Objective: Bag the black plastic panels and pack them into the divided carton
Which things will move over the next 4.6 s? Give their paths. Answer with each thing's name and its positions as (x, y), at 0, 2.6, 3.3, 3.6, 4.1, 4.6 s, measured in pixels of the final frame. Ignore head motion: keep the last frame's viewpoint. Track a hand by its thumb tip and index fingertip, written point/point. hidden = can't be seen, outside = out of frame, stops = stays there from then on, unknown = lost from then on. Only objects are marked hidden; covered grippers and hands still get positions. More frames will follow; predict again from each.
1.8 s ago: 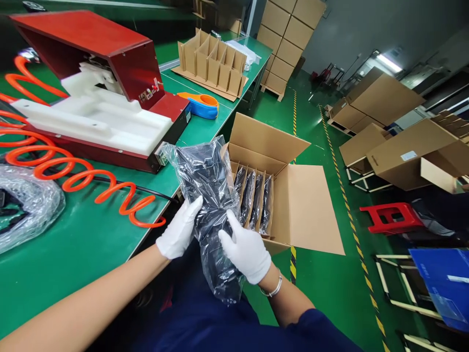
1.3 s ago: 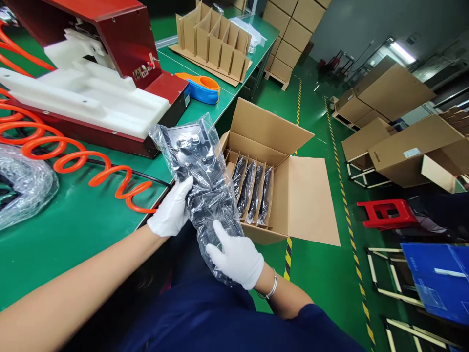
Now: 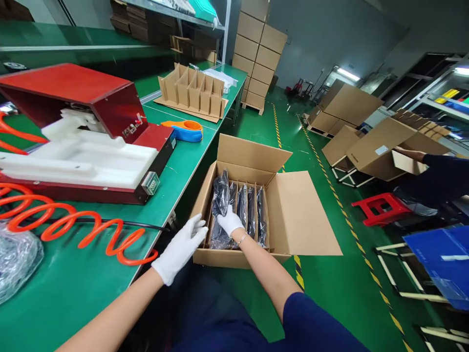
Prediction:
bagged black plastic panel: (221, 203) (213, 216) (212, 210) (215, 209) (215, 209) hidden
bagged black plastic panel: (232, 198) (232, 198) (232, 198) (230, 206) (243, 219) (232, 231)
left hand: (209, 227)/(205, 215) (226, 295)/(228, 276) (215, 283)/(219, 270) (214, 277)/(218, 262) (215, 250)/(216, 236) (219, 241)/(221, 223)
right hand: (219, 217)/(229, 207) (225, 223)/(228, 223) (208, 218)/(213, 219) (226, 225)/(229, 214) (249, 216)/(248, 203) (240, 232)/(242, 214)

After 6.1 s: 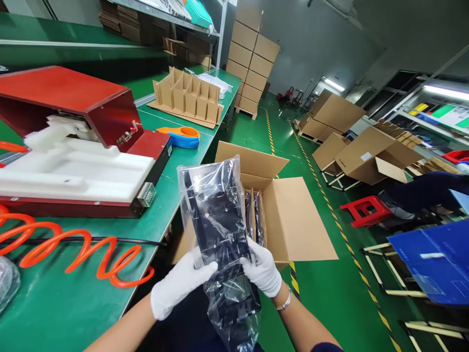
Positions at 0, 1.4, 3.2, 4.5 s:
bagged black plastic panel: (221, 246) (224, 248) (219, 230) hidden
left hand: (219, 263)/(226, 249) (222, 257)/(226, 247) (212, 240)/(214, 229) (218, 260)/(218, 248)
right hand: (239, 259)/(237, 236) (257, 250)/(250, 222) (237, 251)/(234, 227) unknown

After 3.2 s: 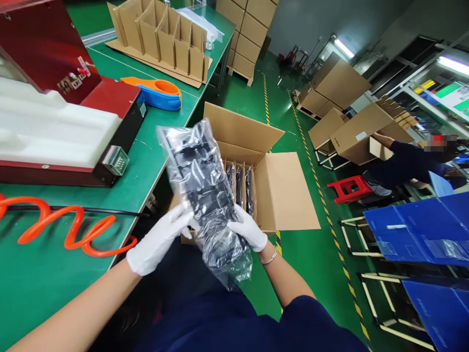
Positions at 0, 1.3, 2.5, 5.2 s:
bagged black plastic panel: (206, 200) hidden hidden (218, 193)
bagged black plastic panel: hidden (230, 181) (203, 230) hidden
left hand: (198, 210)/(201, 200) (207, 230)/(207, 218) (198, 211)/(204, 202) (207, 217)/(201, 210)

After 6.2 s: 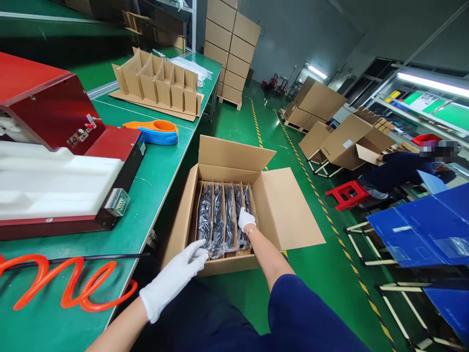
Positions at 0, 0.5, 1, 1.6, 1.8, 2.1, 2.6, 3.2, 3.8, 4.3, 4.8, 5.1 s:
bagged black plastic panel: (238, 207) (231, 241) (216, 292) (207, 321) (208, 308) (215, 286) (264, 222) (227, 230) stops
bagged black plastic panel: (248, 201) (248, 201) (248, 201) (248, 201) (248, 201) (248, 201) (250, 208) (252, 213) (259, 217) (207, 264) (207, 275) (206, 275)
left hand: (212, 250)/(208, 242) (213, 252)/(210, 236) (209, 254)/(214, 233) (205, 251)/(207, 238) (202, 249)/(207, 233) (201, 248)/(205, 234) (212, 251)/(199, 240) (213, 251)/(202, 242) (210, 252)/(205, 242) (203, 246)/(208, 239) (205, 252)/(204, 246) (206, 249)/(207, 243)
right hand: (240, 219)/(242, 212) (246, 236)/(239, 215) (234, 254)/(226, 227) (233, 261)/(223, 229) (239, 245)/(224, 230) (231, 244)/(222, 230) (256, 216)/(255, 202) (239, 221)/(241, 218) (264, 214)/(260, 208) (232, 258)/(222, 230) (210, 266)/(207, 228) (226, 264)/(221, 232)

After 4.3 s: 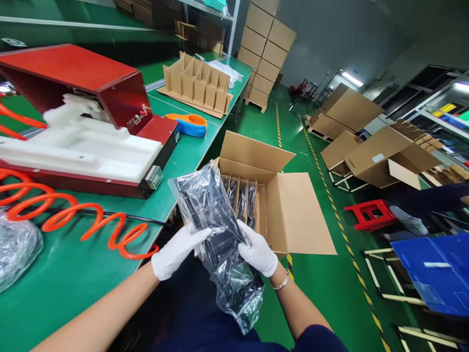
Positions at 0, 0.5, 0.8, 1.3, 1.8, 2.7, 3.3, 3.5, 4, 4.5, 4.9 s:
bagged black plastic panel: (218, 242) (216, 251) (215, 251) (216, 249) (217, 246) (217, 244) (211, 234) (212, 232) (212, 235) (223, 238) (263, 209)
left hand: (217, 226)/(221, 223) (218, 232)/(217, 229) (219, 229)/(219, 226) (217, 234)/(214, 231) (217, 228)/(212, 232) (218, 231)/(210, 231) (210, 223)/(198, 229) (210, 223)/(197, 229) (209, 225)/(197, 230) (214, 226)/(210, 229) (220, 232)/(209, 226)
right hand: (239, 246)/(234, 220) (219, 246)/(221, 214) (234, 249)/(233, 220) (213, 258)/(209, 227) (233, 240)/(233, 216) (227, 244)/(227, 218) (227, 293)/(217, 267) (247, 266)/(237, 251) (249, 259)/(244, 238) (240, 254)/(234, 245) (270, 228)/(266, 216)

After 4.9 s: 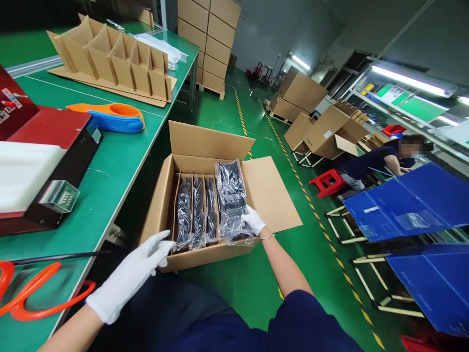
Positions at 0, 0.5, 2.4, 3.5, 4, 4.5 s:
open divided cardboard carton: (206, 206) (206, 206) (203, 224) (227, 191) (246, 198) (229, 192)
left hand: (177, 241)/(170, 235) (177, 242)/(170, 234) (175, 255)/(176, 237) (208, 262)/(207, 256) (265, 225)/(257, 229) (263, 223)/(257, 226)
right hand: (241, 217)/(236, 207) (241, 216)/(239, 203) (227, 252)/(226, 236) (243, 238)/(240, 228) (266, 246)/(258, 231) (265, 211)/(257, 211)

